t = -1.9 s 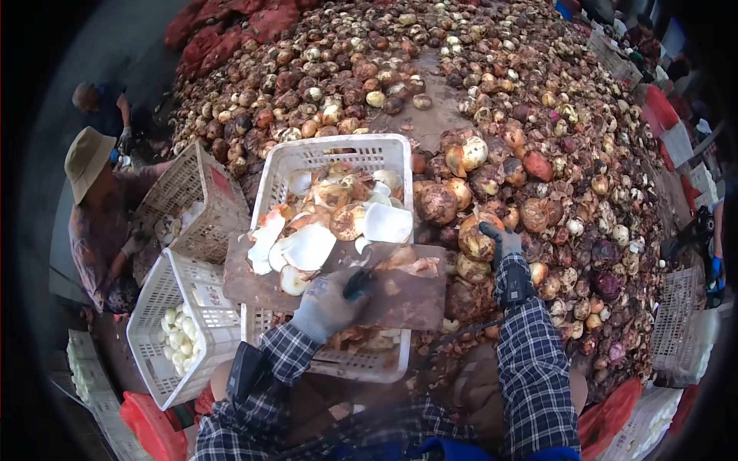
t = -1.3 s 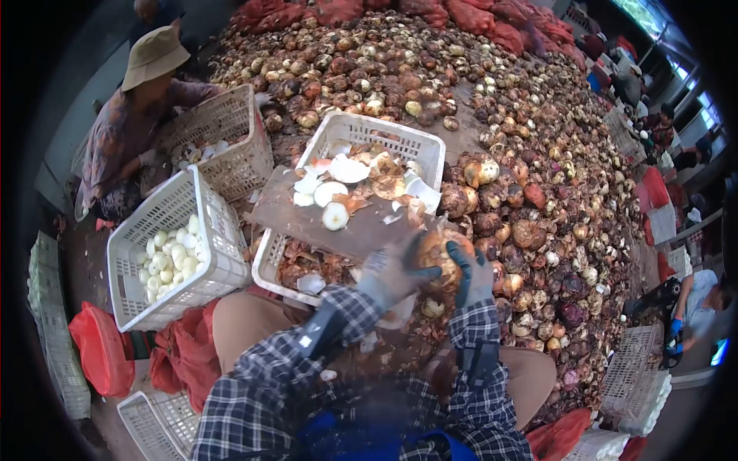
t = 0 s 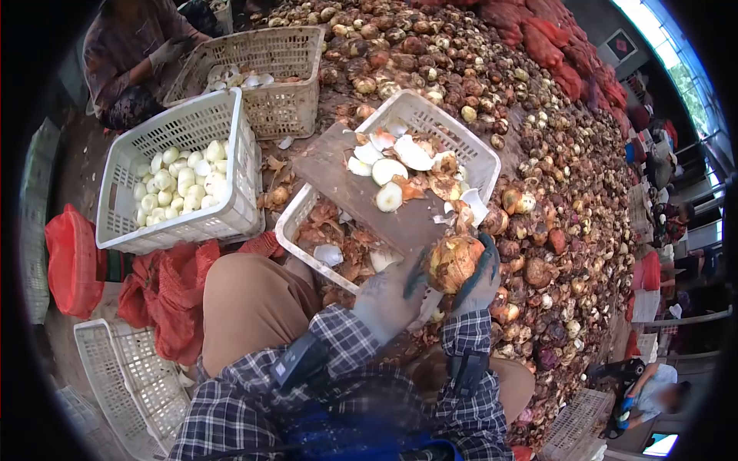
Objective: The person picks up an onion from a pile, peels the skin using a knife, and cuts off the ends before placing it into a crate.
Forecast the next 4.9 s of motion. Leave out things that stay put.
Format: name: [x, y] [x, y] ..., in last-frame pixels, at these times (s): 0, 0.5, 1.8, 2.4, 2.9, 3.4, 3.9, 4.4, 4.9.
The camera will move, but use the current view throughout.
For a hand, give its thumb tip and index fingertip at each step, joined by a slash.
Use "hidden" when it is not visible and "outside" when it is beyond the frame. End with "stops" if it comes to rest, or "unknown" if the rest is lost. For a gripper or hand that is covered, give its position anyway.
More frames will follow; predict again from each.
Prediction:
large onion: [457, 263] [449, 257] [450, 255] [451, 256] [453, 258] [461, 253] [464, 236] [474, 251] [468, 255]
paring knife: [416, 270] [435, 275] hidden hidden [444, 298] hidden hidden hidden [446, 224]
left hand: [423, 288]/[421, 256] [427, 303]/[415, 280] [434, 293]/[419, 271] [418, 295]/[415, 288] [427, 306]/[416, 286] [431, 300]/[422, 285] [442, 281]/[439, 269] [410, 227]/[401, 222] [448, 247]/[443, 239]
right hand: [492, 249]/[482, 235] [476, 250]/[477, 234] [472, 249]/[476, 236] [478, 234]/[473, 227] [457, 250]/[480, 234] [476, 223]/[475, 224] [479, 210]/[487, 214] [477, 245]/[480, 217] [487, 228]/[497, 225]

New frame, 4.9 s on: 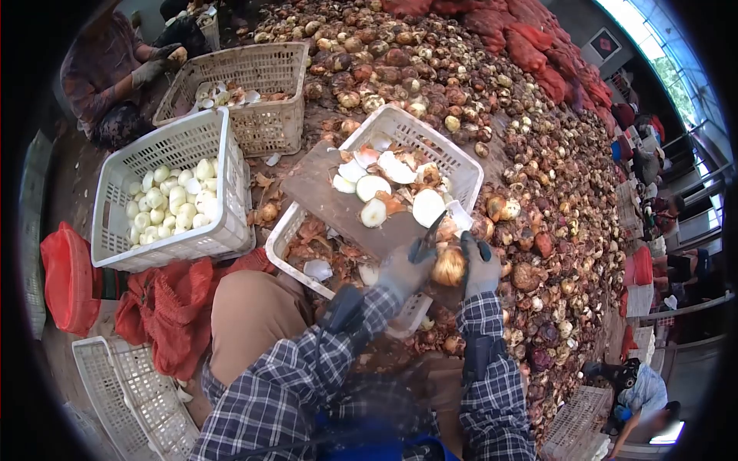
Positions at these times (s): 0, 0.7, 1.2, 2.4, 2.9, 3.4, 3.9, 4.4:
paring knife: [429, 236] [433, 300] [432, 299] hidden hidden hidden hidden [407, 226]
left hand: [432, 258]/[427, 251] [430, 311]/[420, 293] [428, 309]/[420, 288] [418, 300]/[416, 286] [427, 295]/[418, 277] [427, 299]/[419, 286] [429, 298]/[422, 282] [405, 244]/[393, 236]
right hand: [469, 238]/[480, 235] [482, 258]/[477, 249] [479, 254]/[474, 244] [474, 237]/[469, 235] [460, 242]/[469, 230] [444, 254]/[469, 237] [469, 238]/[471, 228] [469, 265]/[469, 237]

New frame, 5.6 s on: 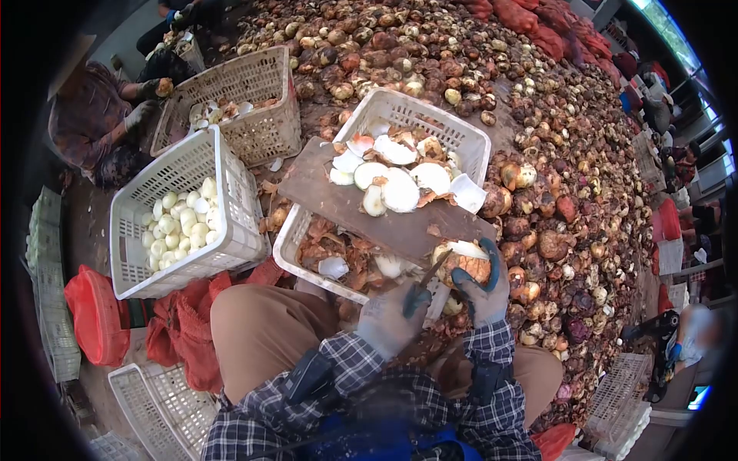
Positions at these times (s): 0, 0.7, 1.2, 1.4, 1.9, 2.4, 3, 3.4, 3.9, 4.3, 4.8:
large onion: [464, 264] [461, 265] [465, 262] [469, 256] [480, 263] [489, 253] [515, 259] [512, 259] [526, 254] stops
paring knife: [429, 274] [425, 272] [422, 298] [415, 290] [453, 206] [486, 181] [484, 278] [477, 255] [485, 269] [475, 264] [478, 275]
left hand: [421, 301]/[417, 290] [418, 296]/[412, 293] [423, 322]/[413, 314] [421, 309]/[410, 305] [450, 231]/[451, 234] [485, 213]/[483, 222] [445, 297]/[474, 249] [438, 274]/[456, 231] [441, 283]/[468, 239] [439, 270]/[457, 234] [442, 295]/[470, 252]
right hand: [457, 278]/[485, 244] [450, 279]/[484, 242] [468, 269]/[488, 245] [476, 263]/[487, 246] [493, 272]/[483, 247] [503, 272]/[497, 228] [544, 289]/[522, 238] [536, 287]/[517, 241] [540, 287]/[532, 232] [527, 288]/[540, 224] [506, 295]/[542, 223]

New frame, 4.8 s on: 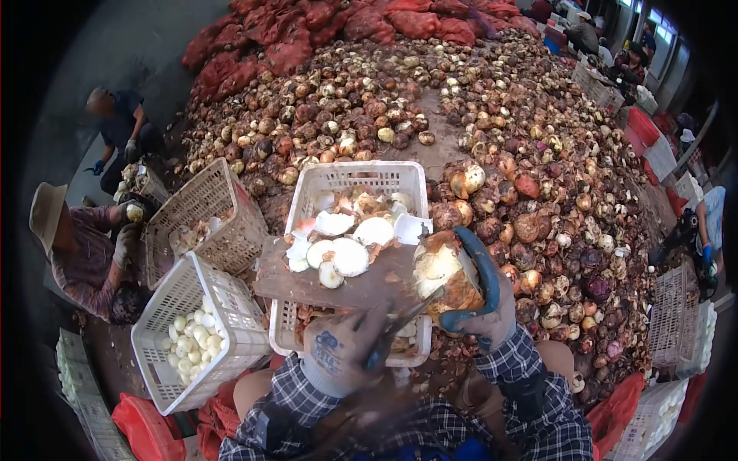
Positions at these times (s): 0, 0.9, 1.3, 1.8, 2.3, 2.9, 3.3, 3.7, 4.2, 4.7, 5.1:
large onion: [447, 278] [439, 286] [430, 291] [431, 286] [432, 289] [406, 297] [408, 293] [433, 276] [440, 281] [402, 276] [421, 285]
paring knife: [408, 315] [388, 298] [389, 301] [398, 302] [397, 298] [381, 311] [371, 286] [380, 284] [395, 314] [358, 282] [378, 280]
left hand: [383, 342]/[389, 300] [377, 329]/[378, 295] [369, 330]/[367, 293] [381, 336]/[374, 306] [379, 329]/[370, 304] [386, 319]/[381, 303] [376, 302]/[371, 284] [394, 294]/[397, 290] [408, 295]/[409, 288] [372, 272]/[377, 271] [395, 287]/[380, 273]
right hand: [434, 325]/[459, 238] [430, 322]/[447, 252] [424, 331]/[439, 254] [436, 315]/[439, 257] [443, 311]/[439, 263] [399, 328]/[419, 265] [407, 324]/[419, 264] [453, 283]/[457, 249] [455, 280]/[451, 259] [422, 283]/[422, 259] [411, 284]/[421, 261]

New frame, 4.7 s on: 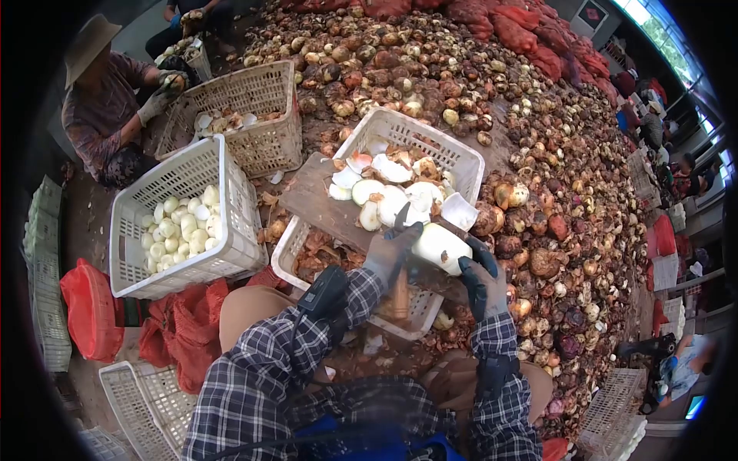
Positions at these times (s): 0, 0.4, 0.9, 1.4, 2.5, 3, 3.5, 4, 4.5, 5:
large onion: [444, 249] [456, 264] [452, 268] [473, 271] [476, 264] [463, 259] [468, 256] [483, 287] [490, 291] [484, 289]
paring knife: [400, 236] [422, 243] hidden hidden [450, 229] [433, 210] [428, 205] [466, 230] [454, 290] [446, 284]
left hand: [421, 232]/[420, 233] [436, 256]/[425, 237] [413, 228]/[398, 220] [427, 241]/[417, 233] [450, 263]/[447, 245] [442, 243]/[437, 231] [431, 228]/[419, 209] [473, 267]/[463, 243] [415, 292]/[447, 257] [423, 305]/[425, 258]
right hand: [463, 263]/[467, 242] [450, 260]/[462, 243] [455, 277]/[470, 244] [494, 270]/[505, 253] [456, 269]/[500, 247] [436, 274]/[494, 246] [451, 274]/[492, 244] [513, 299]/[483, 253] [489, 317]/[500, 256] [472, 316]/[497, 254]

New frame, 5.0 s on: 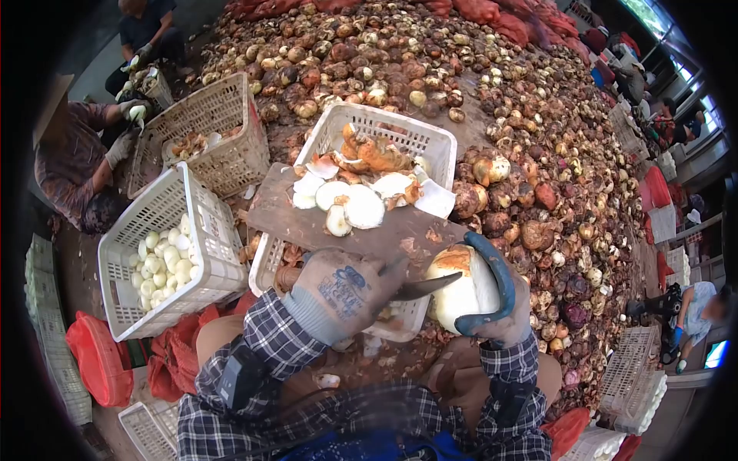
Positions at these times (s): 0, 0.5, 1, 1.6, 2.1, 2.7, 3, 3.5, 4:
large onion: [464, 288] [463, 284] [472, 282] [476, 284] [453, 288] [452, 282] [449, 285] [440, 286] [424, 260]
paring knife: [420, 289] [427, 303] [407, 304] [426, 297] [430, 302] [413, 304] [410, 306] [412, 304] [401, 263]
left hand: [397, 315]/[393, 263] [398, 316]/[408, 280] [394, 315]/[410, 290] [413, 313]/[411, 296] [402, 319]/[417, 289] [392, 319]/[407, 294] [393, 318]/[401, 293] [385, 313]/[397, 281] [391, 286]/[392, 268]
right hand: [453, 320]/[474, 246] [455, 309]/[474, 240] [447, 324]/[490, 237] [524, 284]/[468, 246] [453, 322]/[463, 247] [438, 321]/[460, 245] [437, 325]/[458, 246] [422, 325]/[447, 248] [419, 298]/[433, 240]

